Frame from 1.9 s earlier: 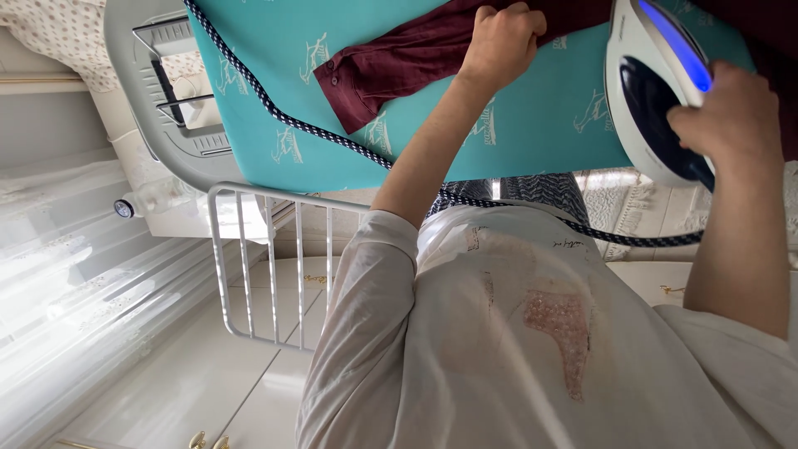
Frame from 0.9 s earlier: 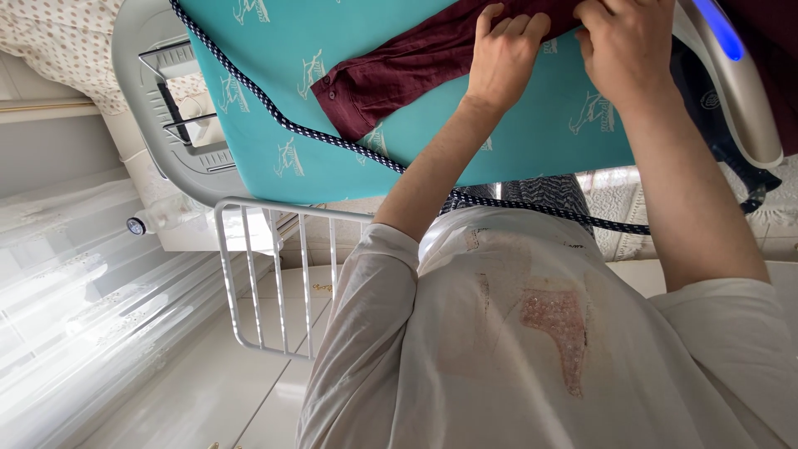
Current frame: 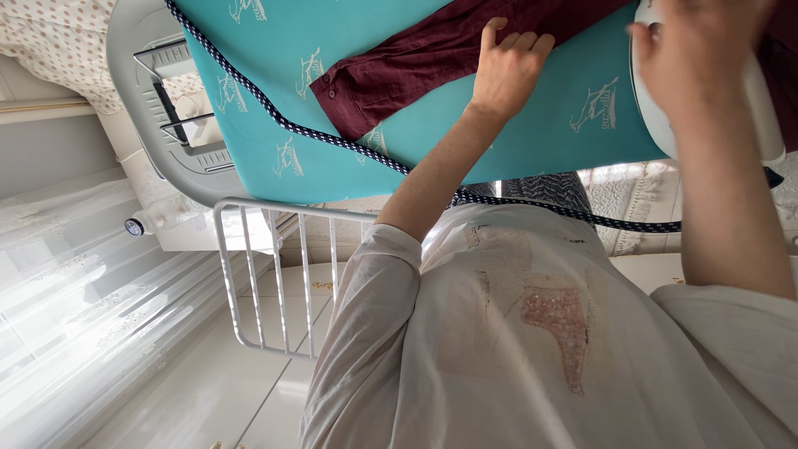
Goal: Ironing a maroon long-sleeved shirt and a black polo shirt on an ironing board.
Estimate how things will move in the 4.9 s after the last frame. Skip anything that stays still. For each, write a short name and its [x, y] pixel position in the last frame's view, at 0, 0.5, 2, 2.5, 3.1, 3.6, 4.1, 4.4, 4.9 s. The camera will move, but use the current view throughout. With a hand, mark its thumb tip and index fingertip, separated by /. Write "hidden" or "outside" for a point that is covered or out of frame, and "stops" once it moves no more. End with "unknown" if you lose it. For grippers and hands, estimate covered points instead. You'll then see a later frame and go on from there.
white and navy steam iron: [754, 100] [716, 107] [621, 47] [625, 36] [588, 49] [615, 49] [628, 45] [629, 41] [642, 33]
maroon long-sleeved shirt: [446, 47] [452, 35] [483, 41] [479, 38] [463, 45] [475, 41] [479, 35] [476, 38] [471, 44]
left hand: [527, 50]/[541, 44] [530, 56]/[542, 43] [455, 59]/[448, 58] [452, 60]/[449, 50] [441, 81]/[443, 75] [440, 64]/[445, 68] [438, 66]/[444, 70] [443, 67]/[442, 83] [453, 85]/[457, 78]
right hand: [647, 32]/[665, 10] [731, 136]/[750, 114] [680, 38]/[684, 12] [677, 34]/[682, 3] [638, 36]/[630, 2] [659, 33]/outside [666, 36]/outside [667, 31]/outside [681, 22]/[692, 9]

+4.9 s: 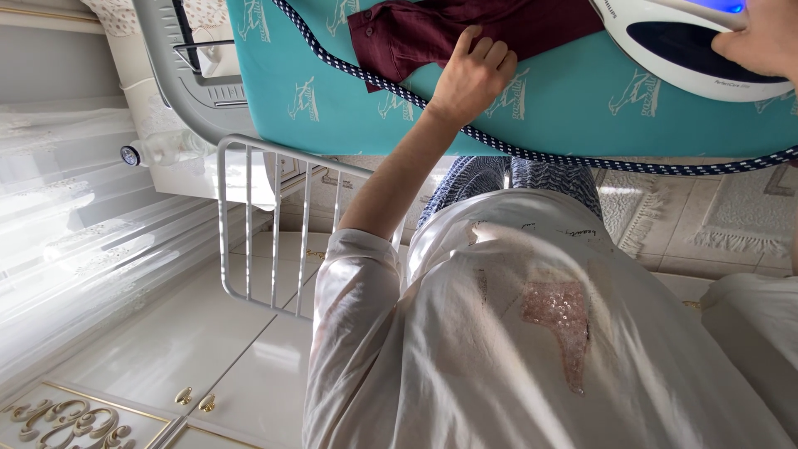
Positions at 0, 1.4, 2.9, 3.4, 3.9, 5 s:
white and navy steam iron: [692, 40] [624, 32] [562, 46] [519, 58] [614, 29] [585, 14]
maroon long-sleeved shirt: [524, 25] [483, 51] [432, 61] [405, 64] [471, 32] [442, 17]
left hand: [497, 66]/[503, 58] [437, 75]/[440, 64] [393, 79]/[388, 90] [387, 79]/[375, 71] [432, 11]/[422, 2] outside/[383, 6]
right hand: [723, 39]/[736, 28] [675, 27]/[673, 2] [608, 44]/[606, 16] [557, 54]/[551, 31] [668, 33]/[673, 4] [629, 19]/outside

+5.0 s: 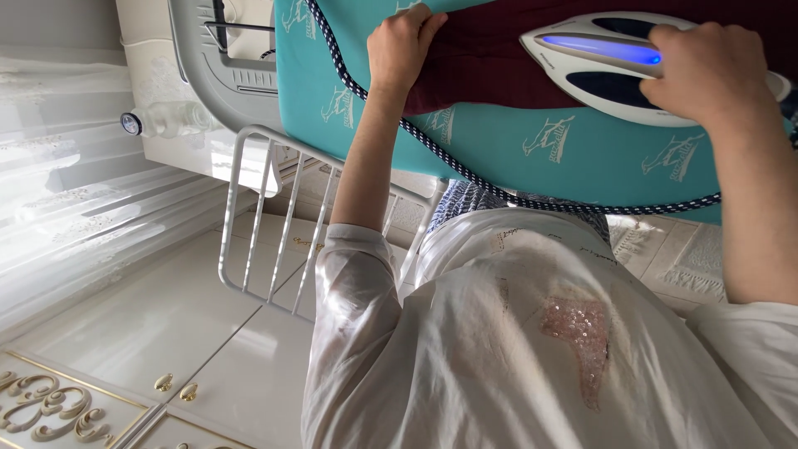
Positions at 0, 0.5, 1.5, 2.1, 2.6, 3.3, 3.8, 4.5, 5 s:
white and navy steam iron: [617, 66] [631, 52] [642, 57] [674, 58] [644, 51] [614, 27] [595, 29] [590, 25] [542, 30]
maroon long-sleeved shirt: [493, 60] [503, 51] [503, 51] [536, 45] [534, 46] [493, 57] [477, 63] [474, 84] [474, 84]
left hand: [442, 12]/[423, 23] [454, 38]/[454, 15] [529, 2]/outside [514, 7]/outside outside [447, 38]/[437, 30] [435, 37]/[427, 24] [469, 110]/[431, 45] [451, 103]/[393, 49]
right hand: [658, 80]/[668, 56] [670, 67]/[677, 32] [689, 79]/[709, 48] [705, 79]/[723, 49] [680, 69]/[692, 30] [659, 34]/[665, 1] [645, 34]/[650, 5] [644, 23]/[645, 1] [581, 29]/[579, 12]

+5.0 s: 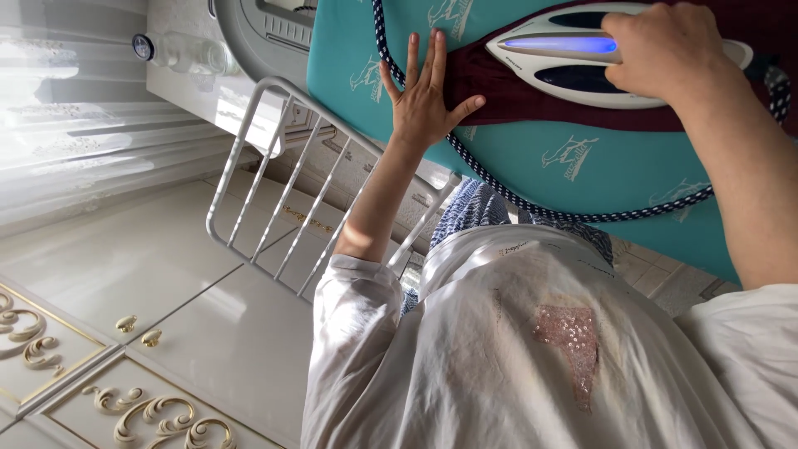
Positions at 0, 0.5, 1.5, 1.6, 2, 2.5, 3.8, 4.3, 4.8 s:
white and navy steam iron: [586, 54] [747, 138] [767, 79] [769, 79] [737, 80] [705, 57] outside [795, 55] [747, 44]
maroon long-sleeved shirt: [511, 97] [511, 97] [691, 48] [690, 41] [674, 39] outside [691, 62] [679, 57] [638, 56]
left hand: [484, 104]/[439, 38] [592, 13]/outside outside outside outside outside outside outside outside
right hand: [624, 61]/[626, 44] [744, 146]/[769, 154] outside outside [763, 67]/[751, 84] [794, 67]/[769, 72] outside outside [788, 7]/[788, 15]

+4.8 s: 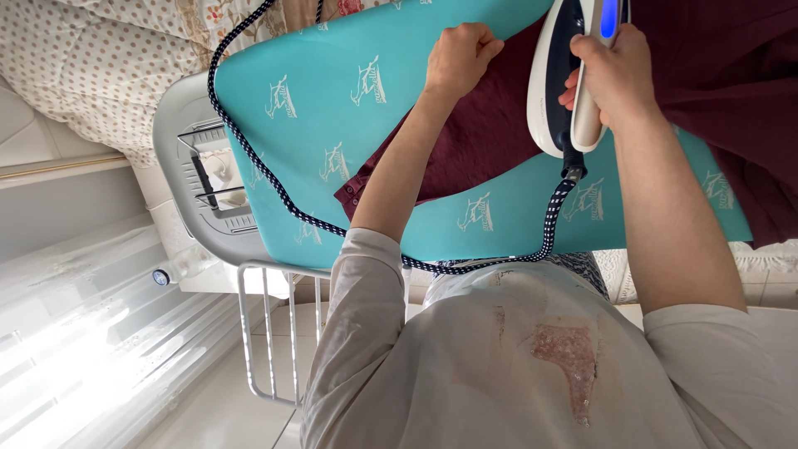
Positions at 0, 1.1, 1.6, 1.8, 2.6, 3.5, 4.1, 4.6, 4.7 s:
white and navy steam iron: [571, 72] [500, 114] [462, 132] [448, 137] [491, 114] [572, 124] [510, 106] [562, 60] [577, 52]
maroon long-sleeved shirt: [499, 112] [449, 143] [419, 155] [406, 162] [435, 136] [438, 145] [390, 188] [429, 165] [429, 170]
left hand: [499, 44]/[487, 47] [422, 121]/[406, 115] [375, 139]/[364, 145] [367, 140]/[357, 143] [398, 191]/[362, 149] [390, 207]/[383, 192] [385, 222]/[383, 211] [388, 211]/[387, 189] [393, 213]/[392, 191]
right hand: [578, 40]/[588, 38] [502, 79]/[508, 76] [457, 99]/[464, 91] [443, 107]/[448, 101] [485, 89]/[499, 78] [580, 136]/[587, 112] [556, 93]/[536, 79] [599, 53]/[581, 38] [610, 44]/[591, 25]

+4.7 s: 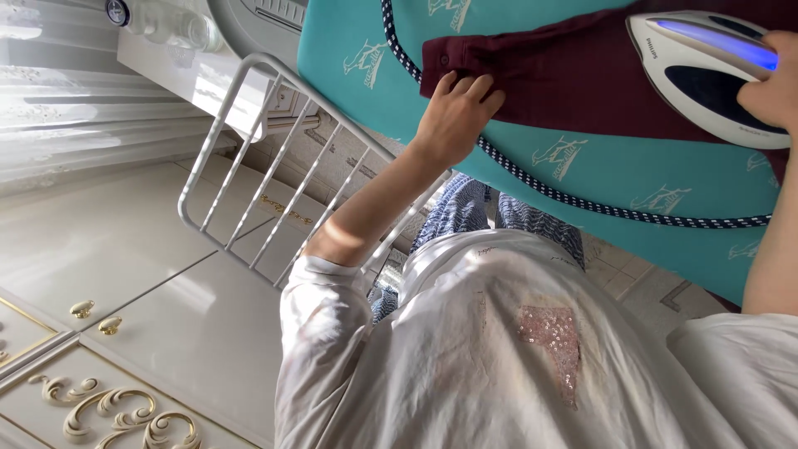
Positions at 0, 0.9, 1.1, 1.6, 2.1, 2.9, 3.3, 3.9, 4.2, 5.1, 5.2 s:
white and navy steam iron: [713, 75] [706, 78] [694, 76] [670, 63] [626, 40] [635, 47] [655, 53] [664, 61] [652, 53] [570, 58] [565, 63]
maroon long-sleeved shirt: [574, 77] [590, 69] [582, 73] [570, 82] [552, 91] [536, 88] [536, 88] [533, 81] [534, 82] [613, 119] [613, 119]
left hand: [479, 111]/[499, 85] [533, 21]/outside [530, 28]/[529, 8] [526, 23]/[509, 18] [485, 52]/[469, 45] [438, 41]/[430, 38] [457, 10]/[445, 19] [484, 81]/[474, 92] [484, 94]/[475, 69] [472, 118]/[463, 123] [472, 120]/[463, 124]
right hand: [747, 86]/[747, 56] [754, 94]/[759, 63] [750, 94]/[752, 62] [729, 74]/[722, 51] [681, 46]/[677, 29] [684, 44]/[676, 21] [693, 71]/[706, 43] [726, 66]/[715, 46] [702, 56]/[690, 26] [624, 49]/[610, 39] [616, 59]/[603, 50]

